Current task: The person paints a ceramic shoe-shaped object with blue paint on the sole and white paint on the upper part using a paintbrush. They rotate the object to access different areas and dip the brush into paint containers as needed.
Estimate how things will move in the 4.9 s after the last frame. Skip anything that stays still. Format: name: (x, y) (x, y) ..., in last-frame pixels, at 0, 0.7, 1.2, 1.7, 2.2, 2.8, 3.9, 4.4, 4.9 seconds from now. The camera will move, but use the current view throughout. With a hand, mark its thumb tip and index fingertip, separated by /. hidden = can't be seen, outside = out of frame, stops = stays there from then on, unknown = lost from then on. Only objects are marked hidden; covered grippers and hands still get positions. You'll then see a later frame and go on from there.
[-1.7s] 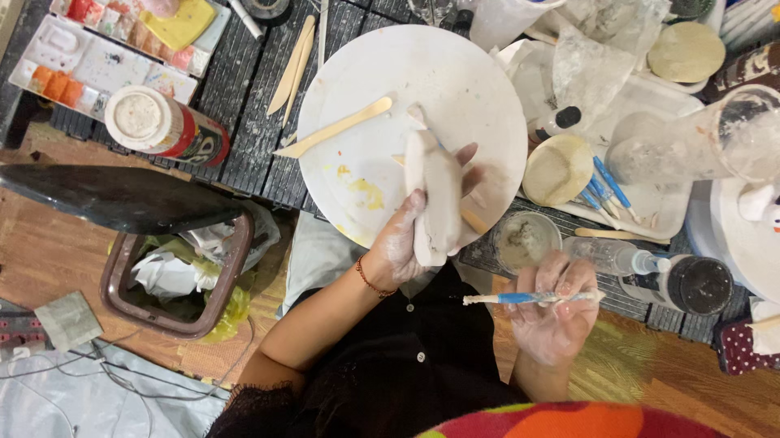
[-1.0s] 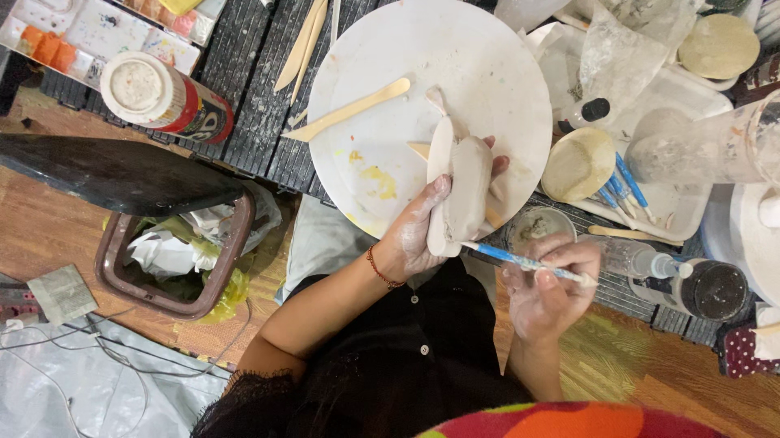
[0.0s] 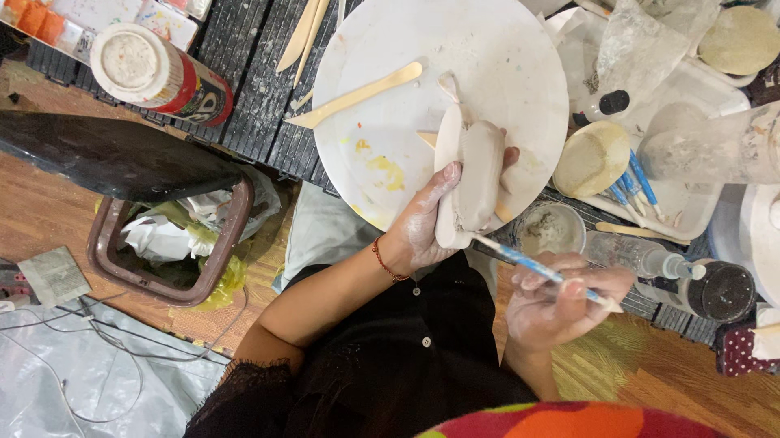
clay piece with blue inset: (469, 175) (470, 175) (469, 174) (468, 174) (468, 174) (465, 175) (493, 275) (488, 260) (488, 220)
clay-smeared blue sculpting tool: (546, 273) (549, 282) (527, 271) (536, 260) (545, 252) (471, 310) (615, 215) (607, 183) (630, 196)
left hand: (453, 162)/(490, 137) (453, 162)/(497, 143) (452, 160)/(492, 145) (451, 161)/(492, 144) (451, 162)/(494, 149) (451, 162)/(483, 151) (495, 220)/(523, 239) (496, 215)/(527, 237) (444, 177)/(515, 170)
right hand: (576, 279)/(582, 277) (575, 292)/(582, 287) (536, 283)/(558, 273) (562, 264)/(564, 260) (577, 252)/(573, 256) (464, 327)/(486, 331) (529, 276)/(598, 268) (535, 249)/(591, 235) (552, 206)/(595, 232)

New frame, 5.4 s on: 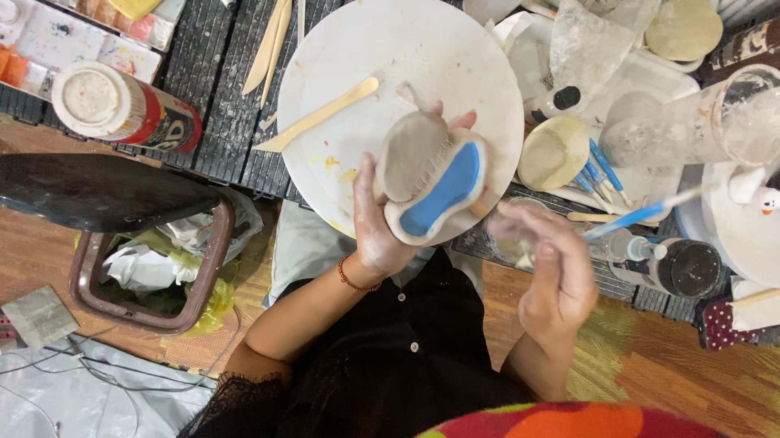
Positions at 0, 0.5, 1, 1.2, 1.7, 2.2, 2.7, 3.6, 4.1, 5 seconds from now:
clay piece with blue inset: (433, 178) (429, 175) (431, 173) (434, 176) (434, 177) (437, 177) (433, 178) (415, 175) (439, 177) (448, 179)
clay-smeared blue sculpting tool: (631, 218) (554, 198) (532, 218) (538, 228) (625, 239) (603, 187) (525, 80) (501, 81) stops
blue sculpting tool with thin tips: hidden hidden hidden hidden hidden hidden hidden (624, 166) (624, 166) (685, 211)
left hand: (362, 151)/(436, 108) (367, 157)/(429, 104) (370, 156)/(433, 107) (375, 157)/(437, 108) (376, 158)/(433, 108) (380, 159)/(436, 107) (373, 160)/(433, 109) (341, 167)/(399, 102) (379, 166)/(435, 108) (393, 164)/(444, 107)
right hand: (543, 243)/(535, 209) (533, 241)/(560, 213) (533, 225)/(519, 212) (535, 233)/(527, 222) (605, 242)/(615, 241) (596, 197)/(612, 195) (523, 117)/(549, 83) (479, 193)/(499, 176) (724, 220)/(708, 219) (712, 229)/(724, 228)

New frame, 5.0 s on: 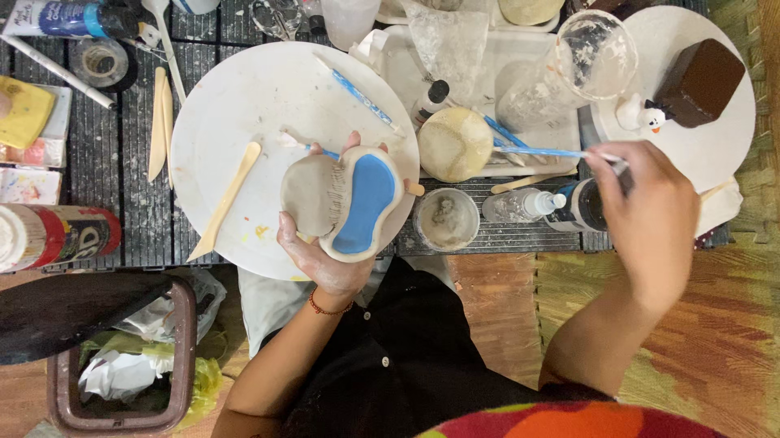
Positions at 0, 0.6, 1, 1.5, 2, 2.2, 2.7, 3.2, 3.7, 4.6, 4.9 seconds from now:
clay piece with blue inset: (342, 202) (337, 202) (335, 202) (333, 203) (176, 226) (207, 223) (294, 215) (315, 205) (313, 215) stops
blue sculpting tool with flat white tip: (325, 152) (325, 152) (325, 152) (325, 152) (325, 152) (325, 152) (360, 126) outside (410, 212) (401, 276) (399, 282)
blue sculpting tool with thin tips: (555, 153) (566, 169) (564, 129) (501, 132) (501, 131) (501, 131) hidden hidden hidden hidden hidden
left hand: (279, 209)/(317, 142) (274, 210)/(311, 142) (269, 211)/(311, 142) (267, 207)/(306, 143) (87, 300)/(90, 184) (107, 281)/(122, 177) (226, 247)/(248, 169) (249, 229)/(284, 168) (240, 223)/(286, 153) (247, 230)/(301, 156) (246, 231)/(298, 155)
right hand: (589, 159)/(600, 154) (621, 180)/(635, 179) (614, 156)/(610, 149) (538, 157)/(536, 138) (529, 172)/(536, 159) (375, 208)/(377, 179) (384, 148)/(396, 131) outside (434, 208)/(448, 203) (369, 275)/(380, 261) (368, 277)/(380, 262)

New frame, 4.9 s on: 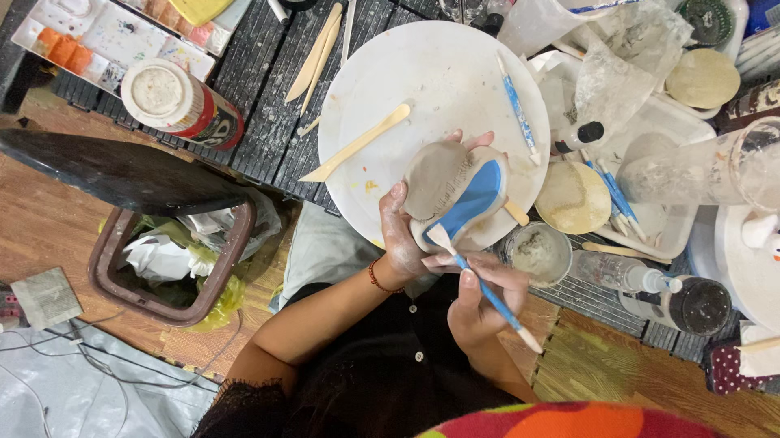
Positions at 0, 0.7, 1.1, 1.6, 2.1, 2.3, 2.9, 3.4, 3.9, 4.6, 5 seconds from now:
clay piece with blue inset: (455, 193) (456, 196) (459, 199) (459, 198) (454, 194) (448, 197) (441, 195) (439, 196) (445, 197) (456, 195) (307, 171)
blue sculpting tool with flat white tip: (485, 288) (485, 284) (492, 286) (492, 282) (473, 297) (467, 310) (464, 317) (457, 322) (461, 313) (526, 272) (493, 235)
left hand: (398, 178)/(460, 133) (401, 183)/(464, 136) (406, 186)/(470, 140) (406, 186)/(467, 140) (401, 192)/(459, 141) (405, 206)/(451, 138) (403, 220)/(445, 145) (406, 225)/(442, 155) (397, 206)/(452, 142) (387, 158)/(466, 132) (201, 173)/(276, 94)
right hand: (466, 271)/(484, 263) (464, 260)/(478, 259) (471, 261)/(486, 260) (474, 261)/(485, 261) (450, 270)/(466, 265) (453, 282)/(469, 277) (446, 287)/(466, 281) (443, 290)/(463, 287) (439, 277)/(459, 271) (522, 260)/(532, 247) (437, 233)/(473, 234)

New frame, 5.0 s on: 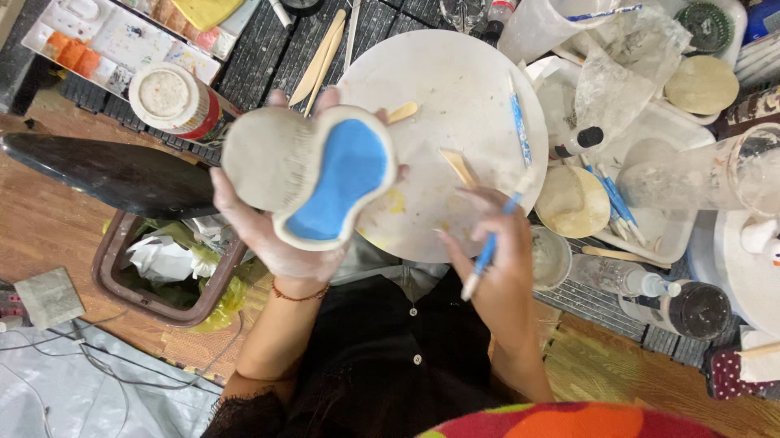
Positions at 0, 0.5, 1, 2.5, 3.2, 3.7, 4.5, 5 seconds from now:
clay piece with blue inset: (311, 174) (344, 189) (406, 220) (423, 227) (429, 212) (440, 220) stops
blue sculpting tool with flat white tip: (495, 237) (458, 245) (526, 221) (521, 265) (538, 270) (509, 250) (488, 236) (501, 240)
left hand: (208, 175)/(282, 98) (261, 168)/(343, 123) (355, 180)/(408, 173) (422, 179)/(429, 187) (444, 224)/(417, 126) (441, 283)/(428, 159) (453, 278)/(435, 163) (453, 279)/(434, 165)
right hand: (439, 236)/(475, 238) (427, 227)/(442, 227) (487, 205)/(511, 220) (494, 271)/(506, 260) (542, 261)/(548, 241) (484, 231)/(499, 233) (474, 214)/(482, 217) (489, 217)/(495, 222)

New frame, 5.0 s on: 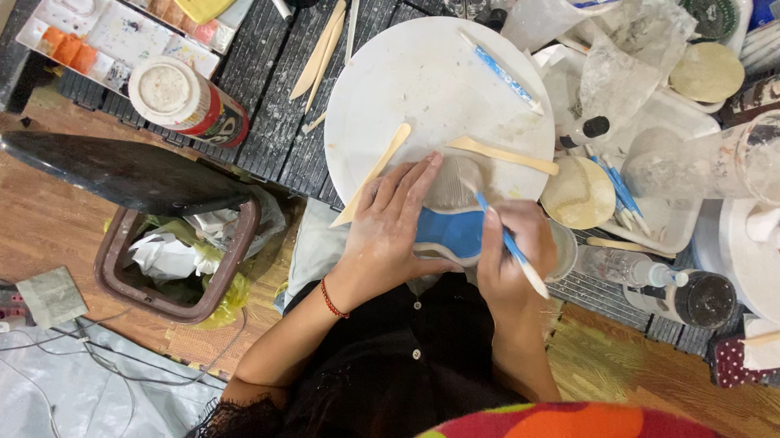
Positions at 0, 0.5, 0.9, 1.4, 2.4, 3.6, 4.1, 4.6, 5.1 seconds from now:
blue sculpting tool with flat white tip: (503, 234) (507, 225) (517, 231) (521, 222) (545, 223) (476, 227) (468, 223) (464, 219) (471, 222)
right hand: (491, 210)/(497, 215) (495, 204)/(500, 209) (505, 210)/(513, 215) (508, 202)/(515, 209) (536, 198)/(537, 212) (463, 203)/(471, 211) (454, 201)/(463, 207) stops

